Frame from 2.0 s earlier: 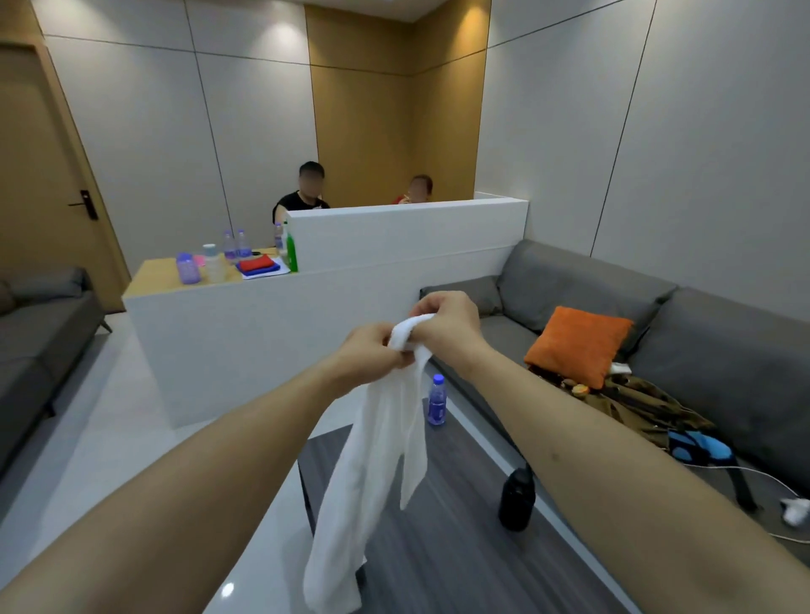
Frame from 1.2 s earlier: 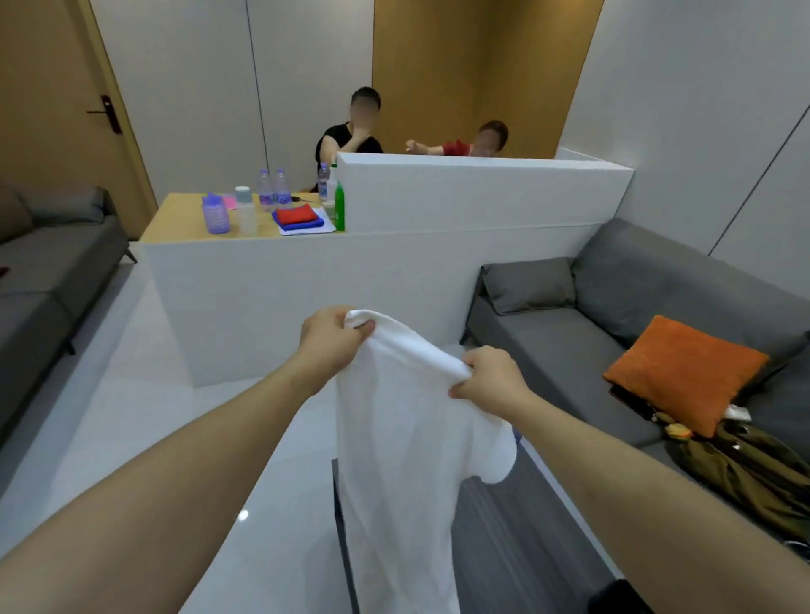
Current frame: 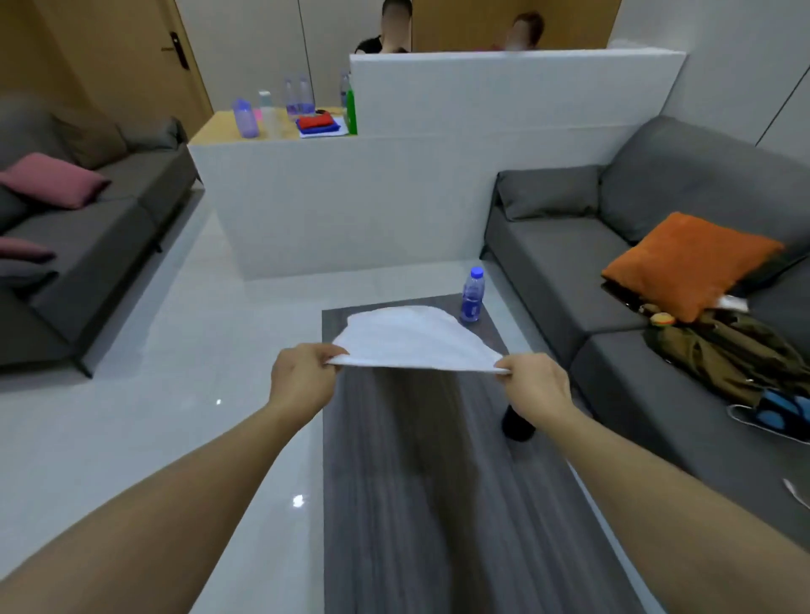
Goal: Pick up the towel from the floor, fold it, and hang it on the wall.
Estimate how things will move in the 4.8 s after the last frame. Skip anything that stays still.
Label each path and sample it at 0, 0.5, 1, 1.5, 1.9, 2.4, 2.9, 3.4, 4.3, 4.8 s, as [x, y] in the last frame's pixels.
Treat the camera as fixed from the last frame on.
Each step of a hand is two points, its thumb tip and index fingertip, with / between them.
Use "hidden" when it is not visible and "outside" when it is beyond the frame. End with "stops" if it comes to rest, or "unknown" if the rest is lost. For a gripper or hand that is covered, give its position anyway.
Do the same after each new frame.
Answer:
white towel: [411, 339] [432, 588] outside [442, 566] [434, 542] [432, 543] [405, 575] outside hidden hidden
left hand: [329, 357]/[345, 353] outside outside [355, 474]/[353, 479] [373, 559]/[353, 547] outside outside/[353, 595] unknown
right hand: [517, 379]/[504, 387] outside outside [540, 496]/[537, 502] [520, 568]/[524, 561] outside [410, 610]/[416, 592] unknown

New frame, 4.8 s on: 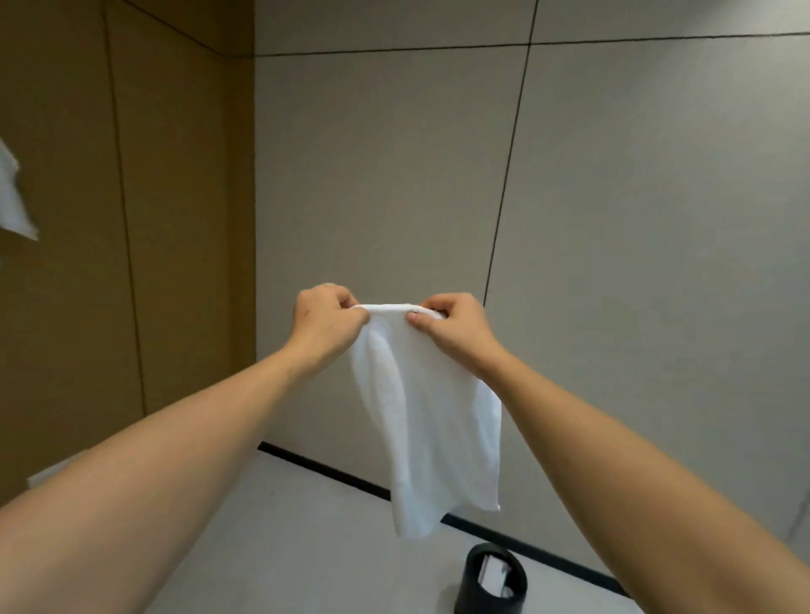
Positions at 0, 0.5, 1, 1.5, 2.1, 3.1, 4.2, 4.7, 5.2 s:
white towel: [437, 411] [172, 341] [105, 315] [23, 313] outside outside hidden hidden hidden
left hand: [362, 310]/[358, 319] [161, 247]/[160, 251] [62, 258]/[56, 263] outside outside outside [402, 414]/[416, 408] [576, 564]/[600, 568] outside
right hand: [412, 315]/[415, 325] [203, 257]/[207, 267] [100, 255]/[104, 263] [12, 266]/[36, 272] outside outside [402, 439]/[419, 437] outside outside

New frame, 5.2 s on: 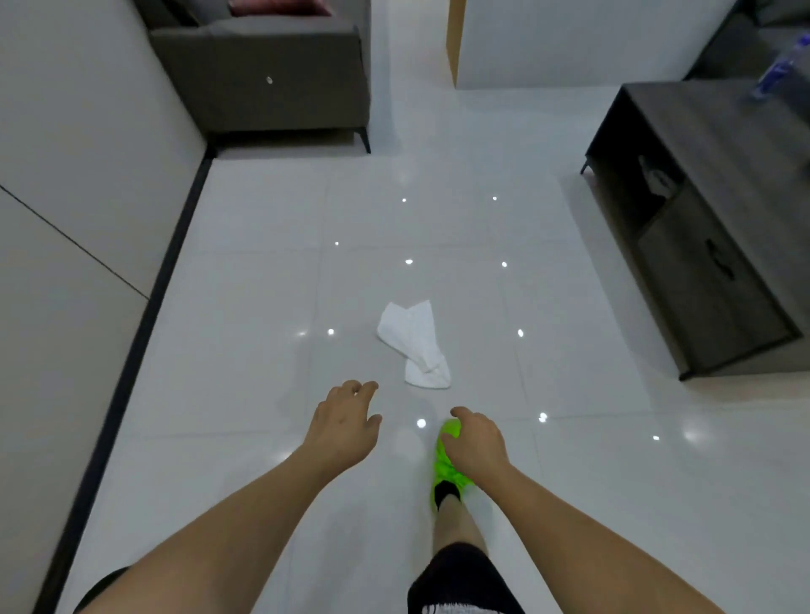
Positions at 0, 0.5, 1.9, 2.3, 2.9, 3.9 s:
white towel: [416, 342] [416, 342] [465, 313] [603, 147] [767, 84] outside
left hand: [378, 412]/[372, 381] [417, 336]/[410, 328] [476, 260]/[480, 266] [655, 66]/[650, 80] outside outside
right hand: [445, 433]/[454, 408] [455, 359]/[460, 361] [478, 272]/[474, 262] [645, 101]/[667, 105] outside outside

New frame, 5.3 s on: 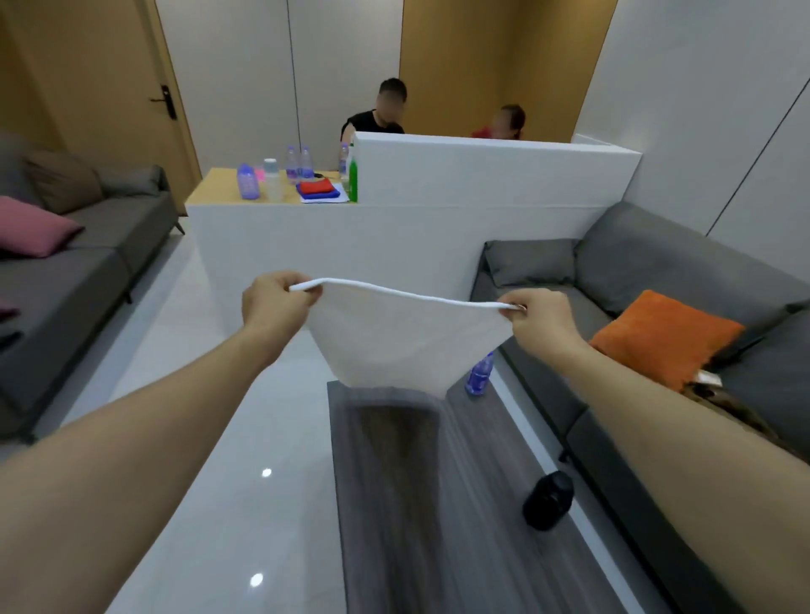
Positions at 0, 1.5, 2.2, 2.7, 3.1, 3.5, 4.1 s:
white towel: [402, 342] outside outside outside outside hidden hidden
left hand: [317, 287]/[318, 292] outside outside outside outside unknown
right hand: [517, 317]/[500, 317] outside outside outside outside unknown

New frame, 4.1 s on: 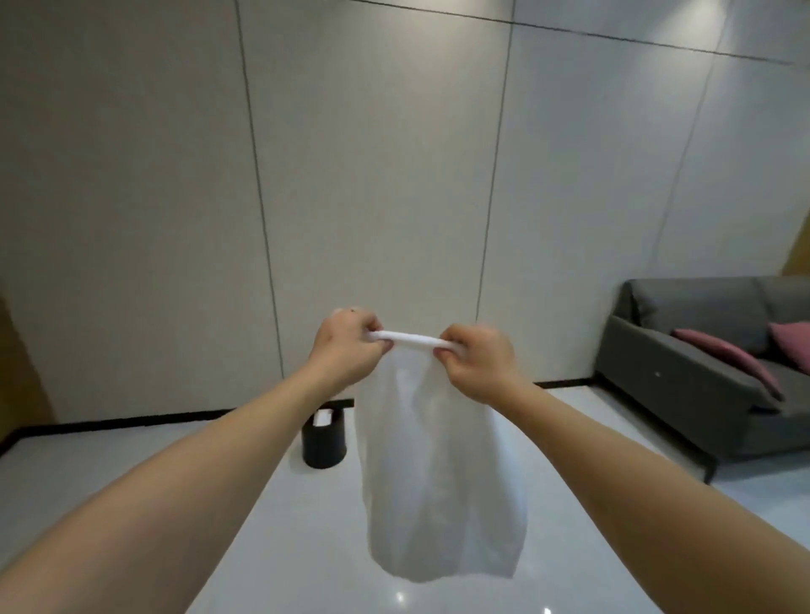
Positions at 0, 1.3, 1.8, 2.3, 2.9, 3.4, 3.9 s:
white towel: [437, 462] outside outside outside outside outside outside
left hand: [389, 337]/[383, 336] outside outside outside outside outside outside
right hand: [439, 348]/[441, 349] outside outside outside outside outside outside

